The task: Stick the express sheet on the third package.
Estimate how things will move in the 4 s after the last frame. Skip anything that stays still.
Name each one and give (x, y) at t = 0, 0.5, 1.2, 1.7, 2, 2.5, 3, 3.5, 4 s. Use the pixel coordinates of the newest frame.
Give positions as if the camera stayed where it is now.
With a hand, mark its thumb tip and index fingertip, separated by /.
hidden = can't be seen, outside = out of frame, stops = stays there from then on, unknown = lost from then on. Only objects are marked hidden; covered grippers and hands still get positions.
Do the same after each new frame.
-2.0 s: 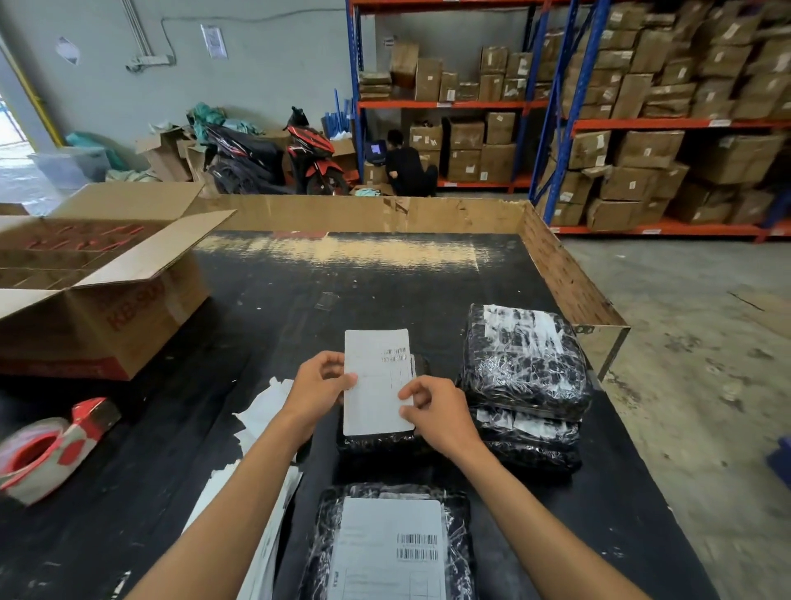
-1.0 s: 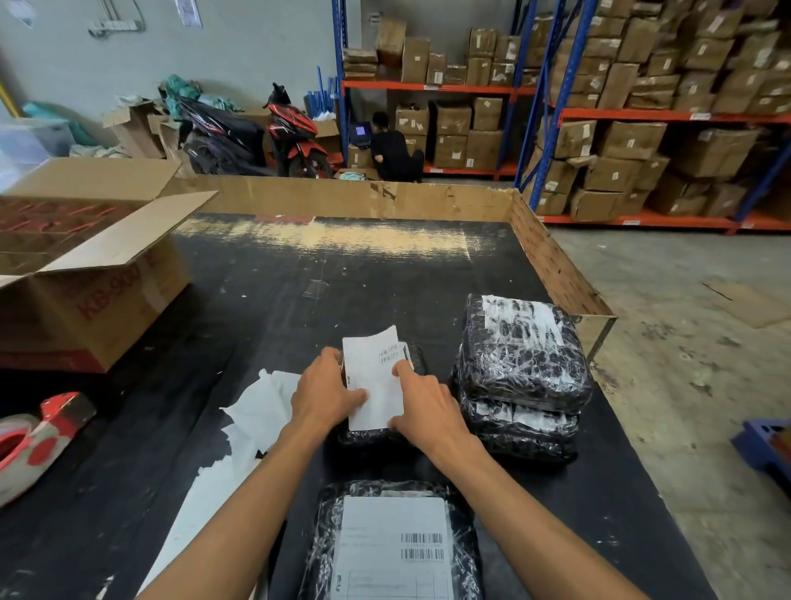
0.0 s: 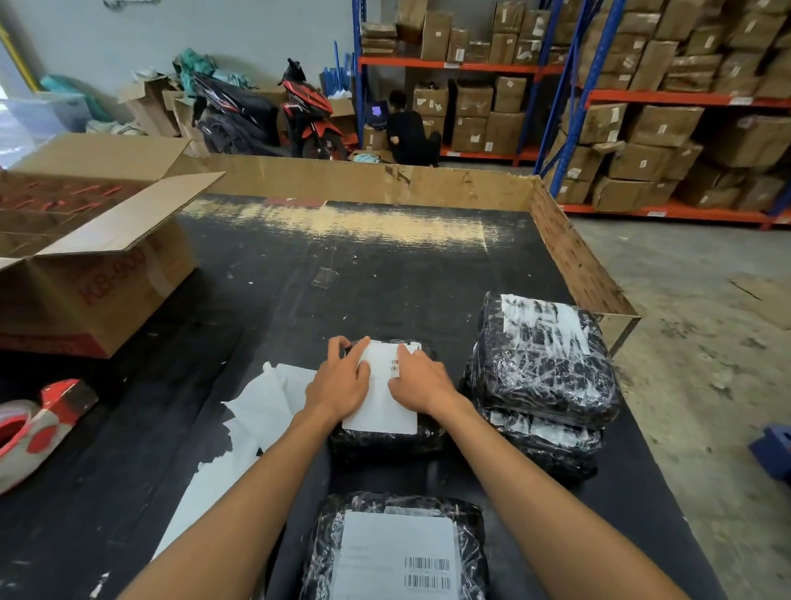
white shipping label: (381, 388) (382, 389) (381, 392) (382, 395) (382, 400) (345, 438) hidden hidden hidden
black plastic-wrapped package: (384, 401) (384, 401) (384, 401) (384, 401) (382, 403) (357, 406) outside outside hidden
left hand: (362, 359)/(364, 338) (372, 360)/(377, 339) (363, 384)/(361, 353) (345, 381)/(351, 351) (351, 395)/(344, 372) (308, 380)/(299, 344) (310, 535)/(325, 469) outside/(293, 544) outside/(169, 591)
right hand: (399, 379)/(402, 360) (395, 387)/(413, 356) (402, 396)/(400, 386) (415, 397)/(398, 379) (392, 404)/(415, 358) (395, 387)/(413, 335) outside/(471, 517) outside outside/(152, 592)

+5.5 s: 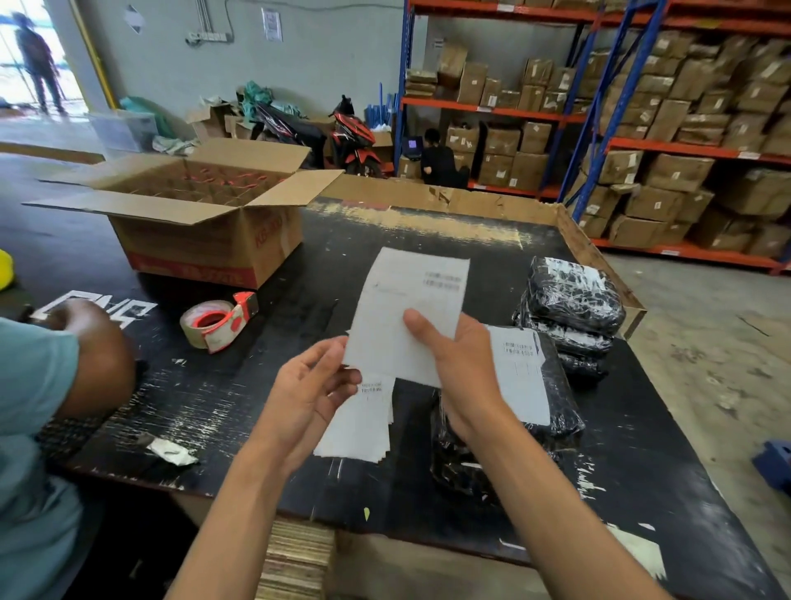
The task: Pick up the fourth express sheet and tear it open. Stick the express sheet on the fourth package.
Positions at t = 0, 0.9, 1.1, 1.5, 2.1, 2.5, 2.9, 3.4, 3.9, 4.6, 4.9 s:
white shipping label: (408, 315) (491, 314) (467, 322) (466, 352) (469, 356) (467, 357) (479, 318) (504, 307) (512, 273) (485, 270) (497, 267)
white label backing paper: hidden hidden hidden hidden hidden hidden (437, 278) (433, 298) (401, 313) stops
left hand: (345, 344)/(358, 339) (460, 340)/(464, 350) (456, 320)/(470, 333) (472, 324)/(486, 334) (483, 324)/(492, 338) (484, 328)/(494, 343) (438, 309)/(460, 311) (393, 288)/(396, 285) (383, 304)/(374, 302) (425, 246)/(429, 257) (487, 218)/(490, 236)
right hand: (408, 313)/(405, 303) (494, 310)/(501, 296) (487, 314)/(527, 269) (485, 346)/(484, 324) (491, 339)/(491, 342) (492, 337)/(492, 350) (534, 318)/(530, 324) (572, 301)/(569, 309) (575, 278)/(573, 279) (533, 256)/(532, 263) (517, 249)/(514, 252)

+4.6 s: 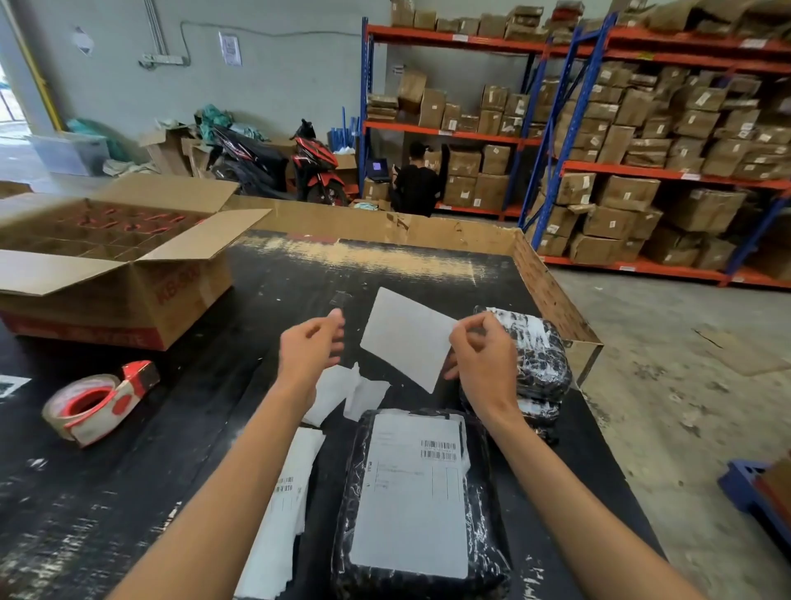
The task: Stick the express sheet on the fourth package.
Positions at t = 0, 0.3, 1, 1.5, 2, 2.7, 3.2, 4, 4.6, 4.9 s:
white shipping label: (409, 338) (413, 346) (472, 337) (525, 335) (535, 328) (529, 330) (521, 340) stops
left hand: (336, 314)/(343, 324) (392, 292)/(403, 308) (434, 334)/(435, 318) (485, 338)/(488, 319) (510, 347)/(505, 316) (506, 348)/(499, 292) (502, 333)/(499, 316) (503, 315)/(509, 307) (507, 358)/(499, 313) (506, 334)/(497, 316)
right hand: (458, 326)/(457, 335) (424, 334)/(424, 335) (469, 422)/(477, 383) (551, 361)/(556, 356) (557, 348)/(560, 344) (541, 355)/(551, 344) (541, 344)/(540, 335) (542, 327)/(527, 311) (540, 363)/(535, 330) (532, 347)/(530, 328)

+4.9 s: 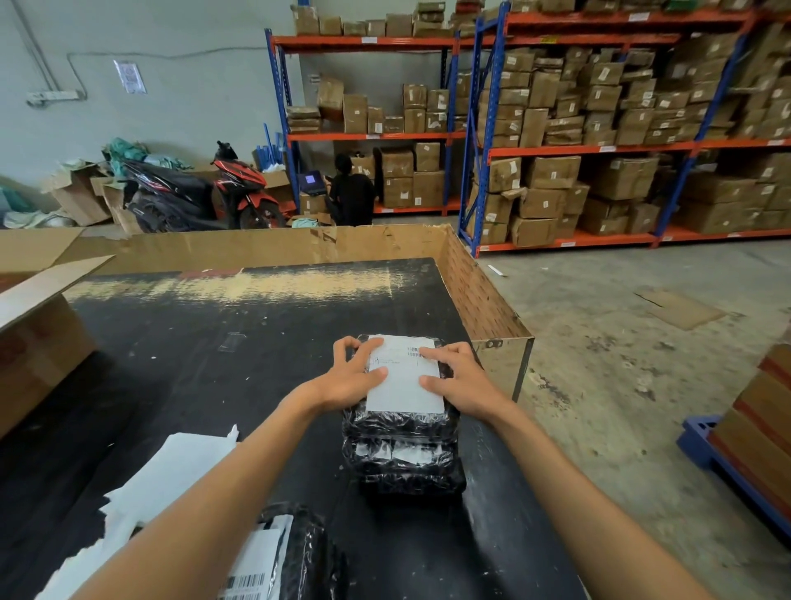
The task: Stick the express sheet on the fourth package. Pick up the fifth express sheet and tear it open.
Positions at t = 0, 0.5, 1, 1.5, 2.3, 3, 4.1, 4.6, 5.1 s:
white shipping label: (404, 374) (404, 373) (403, 375) (407, 354) outside outside stops
black plastic-wrapped package: (402, 390) (403, 389) (402, 391) (407, 370) outside outside stops
white shipping label: (94, 598) (94, 598) (94, 598) (94, 598) (94, 598) (94, 598) outside outside (133, 561)
left hand: (386, 368)/(381, 344) (369, 370)/(373, 339) (385, 409)/(356, 375) (381, 402)/(341, 357) outside outside outside outside outside
right hand: (418, 377)/(420, 352) (441, 367)/(436, 349) (422, 397)/(443, 369) (452, 376)/(465, 342) outside outside/(518, 596) outside outside outside

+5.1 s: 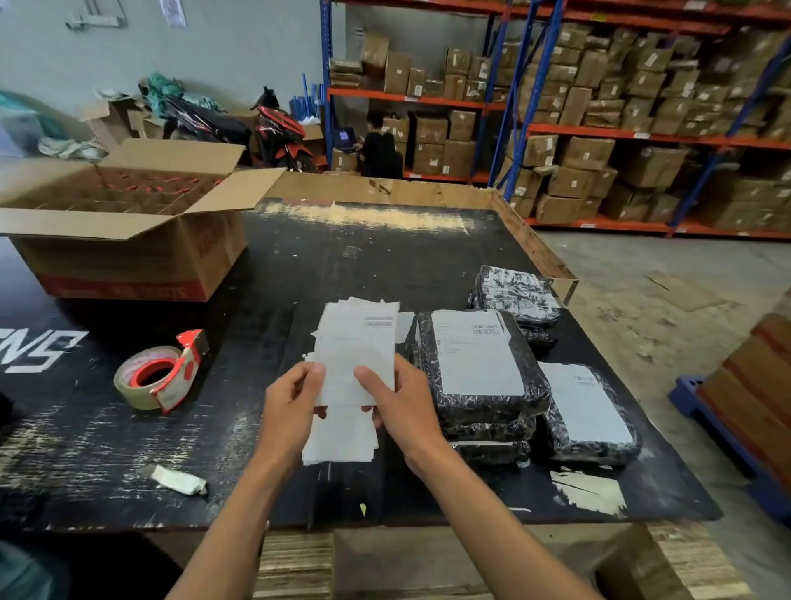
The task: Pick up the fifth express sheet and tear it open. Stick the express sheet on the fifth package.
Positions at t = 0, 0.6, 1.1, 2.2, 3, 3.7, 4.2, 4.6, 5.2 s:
white shipping label: (356, 355) (453, 324) (476, 329) (528, 342) (514, 317) (473, 284) (468, 264) (484, 243) (516, 270)
white label backing paper: hidden hidden hidden hidden (452, 300) (358, 321) (344, 325) stops
left hand: (320, 364)/(335, 376) (398, 349)/(413, 352) (446, 352)/(456, 361) (621, 325)/(624, 341) (438, 275)/(441, 265) (355, 322)/(348, 315) (404, 236)/(409, 247) (499, 215)/(498, 221) (537, 249)/(546, 239)
right hand: (361, 367)/(354, 359) (464, 324)/(458, 318) (493, 330)/(488, 323) (642, 330)/(641, 338) (625, 313)/(625, 319) (535, 279)/(531, 280) (524, 252)/(521, 259) (528, 256)/(526, 255) (571, 276)/(580, 253)

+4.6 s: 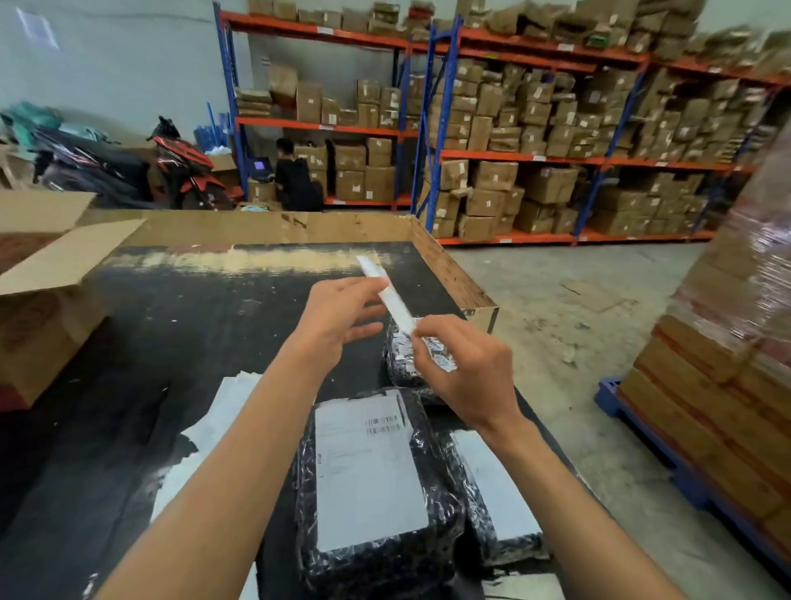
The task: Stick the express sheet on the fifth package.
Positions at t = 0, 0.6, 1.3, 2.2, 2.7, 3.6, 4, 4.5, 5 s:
white shipping label: (388, 297) (454, 313) (437, 324) (431, 339) stops
left hand: (385, 281)/(387, 286) (440, 307)/(448, 294) (418, 331)/(425, 308) (422, 349)/(409, 299) (412, 333)/(402, 315) (412, 321)/(420, 308) (422, 341)/(408, 312) (433, 366)/(410, 312) (422, 355)/(408, 315)
right hand: (421, 333)/(419, 331) (478, 339)/(486, 308) (463, 340)/(462, 342) (445, 354)/(461, 338) (445, 331)/(433, 312) (444, 328)/(441, 320) (430, 349)/(438, 316) (447, 352)/(441, 320) (440, 343)/(442, 331)

